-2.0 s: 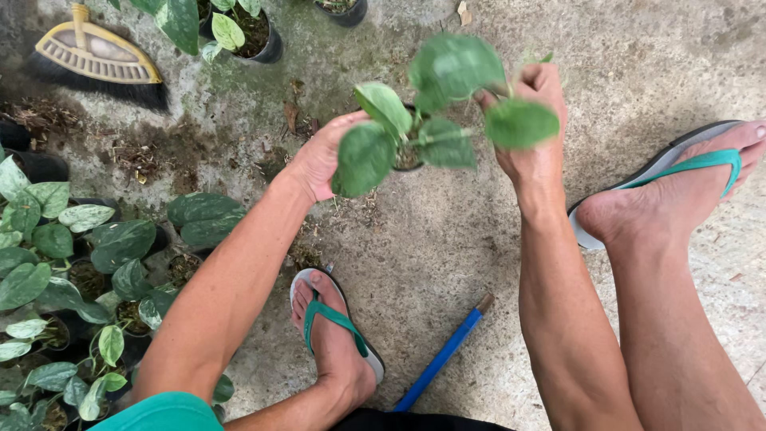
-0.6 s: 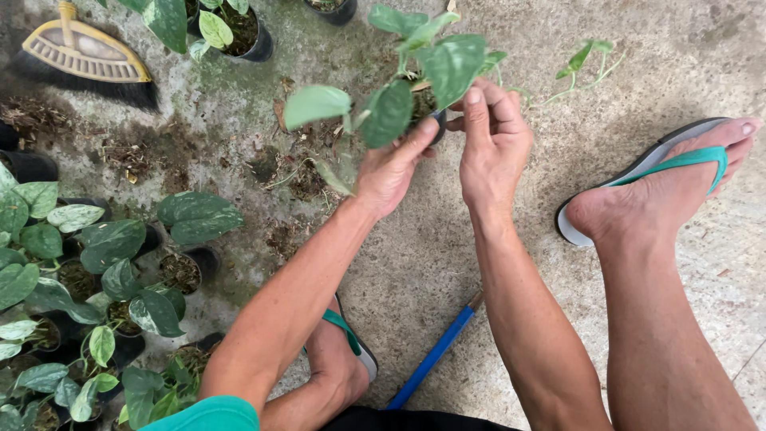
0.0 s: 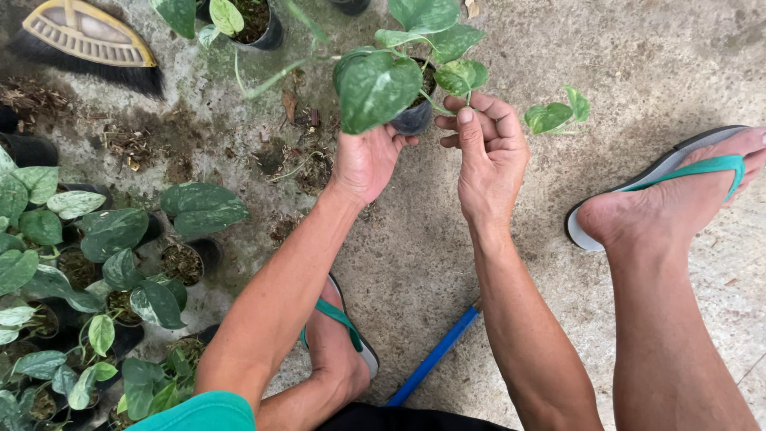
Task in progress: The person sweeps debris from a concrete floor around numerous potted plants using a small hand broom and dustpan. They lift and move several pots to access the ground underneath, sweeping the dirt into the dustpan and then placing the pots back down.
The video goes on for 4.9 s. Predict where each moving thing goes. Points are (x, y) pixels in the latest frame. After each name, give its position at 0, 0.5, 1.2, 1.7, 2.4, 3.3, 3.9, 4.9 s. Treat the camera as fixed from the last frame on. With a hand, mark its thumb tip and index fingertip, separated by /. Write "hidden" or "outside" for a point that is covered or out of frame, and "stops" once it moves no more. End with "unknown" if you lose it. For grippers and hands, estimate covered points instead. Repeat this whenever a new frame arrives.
variegated pothos in small black pot: (409, 96) (407, 101) (420, 114) (422, 118) (424, 113) (418, 98) (410, 90) (412, 126)
left hand: (369, 99)/(399, 93) (375, 98)/(405, 96) (387, 100)/(411, 100) (390, 99)/(411, 99) (398, 91)/(413, 88) (428, 122)/(403, 72) (385, 99)/(408, 93) (366, 117)/(391, 106)
right hand: (466, 112)/(466, 99) (447, 136)/(450, 125) (466, 111)/(470, 102) (463, 111)/(466, 104) (454, 125)/(463, 114) (446, 130)/(436, 103) (408, 152)/(405, 129) (473, 117)/(472, 112)

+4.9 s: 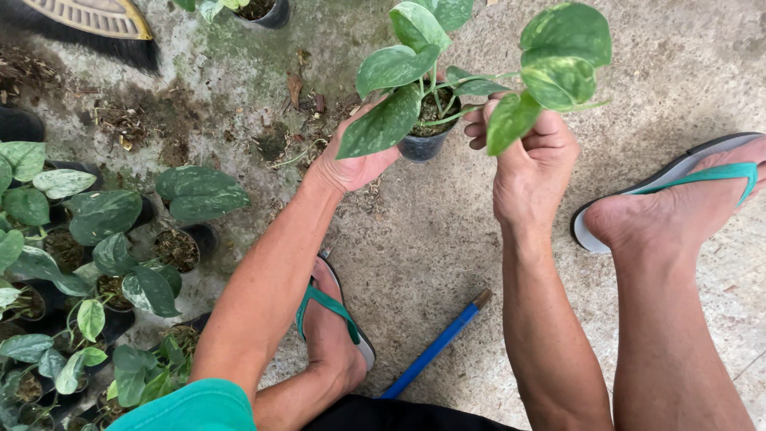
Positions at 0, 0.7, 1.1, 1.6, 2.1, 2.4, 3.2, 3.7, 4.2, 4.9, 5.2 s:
variegated pothos in small black pot: (427, 117) (431, 126) (430, 126) (432, 125) (435, 120) (432, 117) (426, 121) (412, 109) (413, 110) (415, 117) (406, 94)
left hand: (378, 105)/(405, 94) (383, 126)/(406, 107) (391, 126)/(413, 103) (394, 110)/(421, 110) (447, 153)/(432, 105) (440, 134)/(435, 139) (435, 141)/(433, 137) (415, 123)/(409, 107) (415, 128)/(410, 104) (422, 136)/(422, 114) (418, 109)/(413, 92)
right hand: (495, 111)/(494, 105) (477, 127)/(478, 124) (467, 136)/(471, 123) (464, 147)/(466, 137) (460, 145)/(465, 128) (464, 149)/(467, 132) (450, 144)/(450, 131) (424, 142)/(438, 126) (426, 138)/(437, 128) (433, 154)/(439, 139) (440, 133)/(445, 110)

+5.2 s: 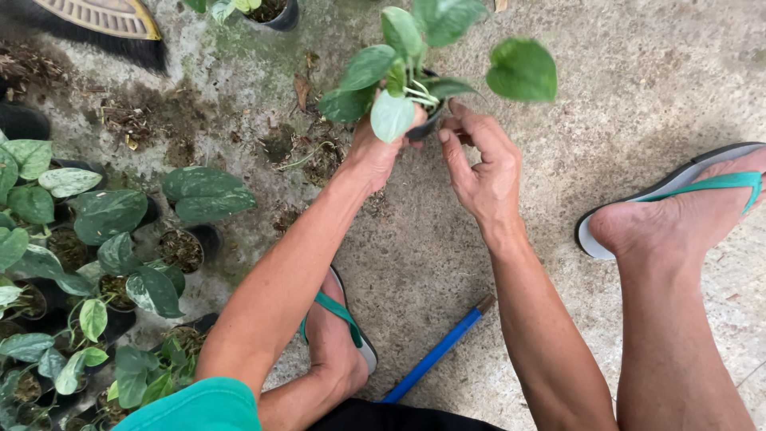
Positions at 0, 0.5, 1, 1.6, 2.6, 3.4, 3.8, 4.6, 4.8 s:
variegated pothos in small black pot: (414, 99) (311, 17) outside (376, 47) (447, 3) (447, 4) (452, 7) (454, 14) (453, 16)
left hand: (425, 114)/(421, 97) (323, 32)/(322, 20) outside (395, 59)/(394, 53) (458, 1)/(454, 7) (468, 3)/outside (469, 13)/outside (469, 33)/outside (467, 41)/(395, 2)
right hand: (447, 139)/(453, 116) (425, 60)/(451, 8) (325, 105)/(328, 66) (448, 85)/(444, 65) (470, 5)/outside (466, 22)/outside (471, 27)/outside (472, 34)/(483, 2) (469, 37)/(479, 6)

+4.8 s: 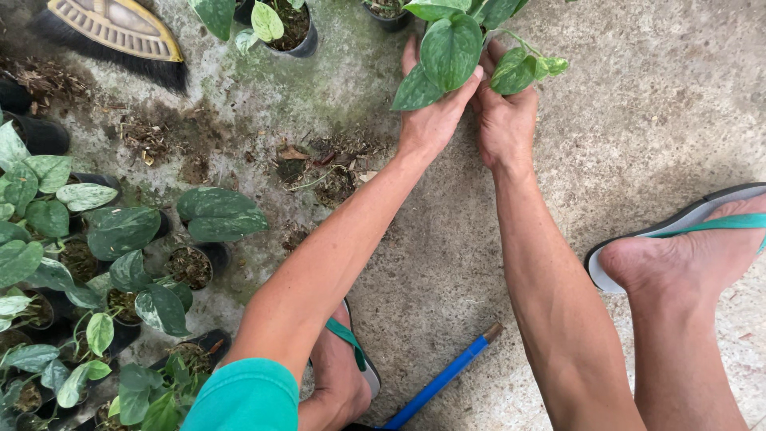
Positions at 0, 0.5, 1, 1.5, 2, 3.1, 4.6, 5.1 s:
yellow hand broom with black bristles: (114, 35) (114, 35) (114, 35) (114, 35) (102, 26) (215, 212) hidden hidden
left hand: (480, 75)/(410, 34) (435, 130)/(396, 85) (310, 105)/(301, 88) (265, 89)/(255, 79) (184, 41)/(114, 33) (145, 240)/(135, 208) (430, 198)/(431, 157) (429, 197)/(430, 161)
right hand: (482, 70)/(492, 40) (471, 93)/(490, 56) (469, 103)/(487, 72) (469, 132)/(479, 111) (467, 150)/(466, 134) (382, 244)/(415, 159) unknown

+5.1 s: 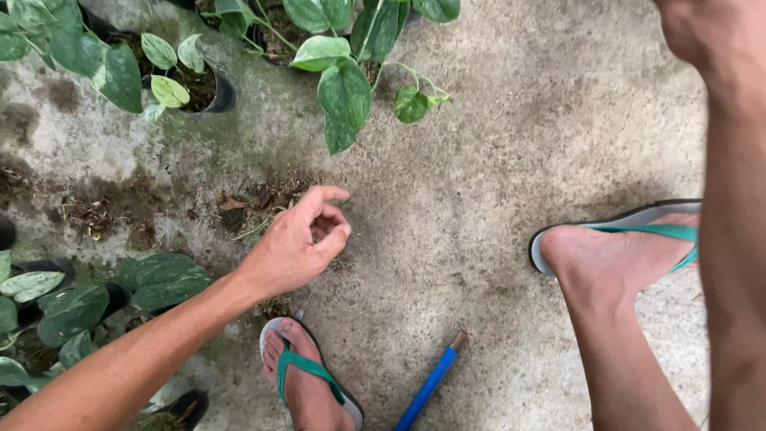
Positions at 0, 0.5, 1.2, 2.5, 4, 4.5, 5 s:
variegated pothos in small black pot: (351, 86) (351, 86) (351, 86) (366, 106) (372, 152) stops
yellow hand broom with black bristles: hidden (552, 13) (502, 69) (442, 169) (244, 241) (272, 328) (268, 404)
left hand: (344, 233)/(343, 197) (342, 201)/(341, 176) (400, 175)/(415, 153) (390, 97)/(394, 89) (90, 258)/(117, 224) (141, 327)/(136, 274) (183, 365)/(193, 317)

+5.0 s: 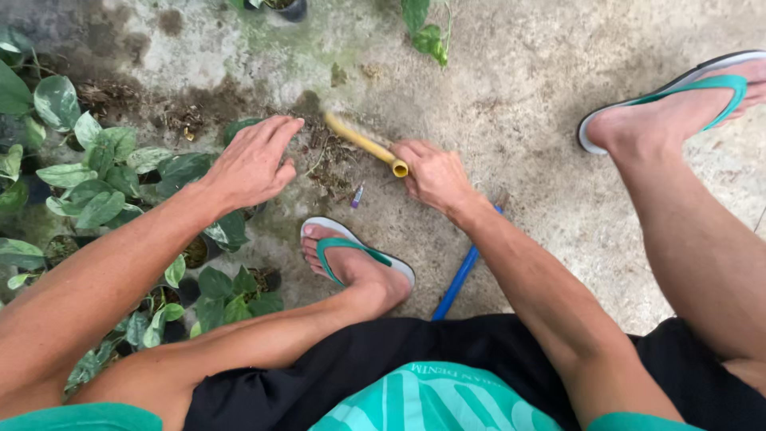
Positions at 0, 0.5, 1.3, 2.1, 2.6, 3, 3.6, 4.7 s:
yellow hand broom with black bristles: (369, 141) (505, 84) (317, 114) (270, 48) (223, 64) (179, 80) (161, 89) (239, 110)
left hand: (286, 164)/(296, 120) (277, 169)/(284, 131) (242, 167)/(239, 125) (174, 98)/(159, 66) (180, 93)/(168, 68) (155, 133)/(141, 104) (145, 193)/(119, 181) (198, 142)/(197, 143)
right hand: (410, 167)/(399, 148) (497, 119)/(513, 114) (342, 142)/(344, 128) (280, 51)/(275, 38) (259, 82)/(240, 62) (219, 88)/(204, 74) (178, 91)/(162, 79) (267, 117)/(250, 104)

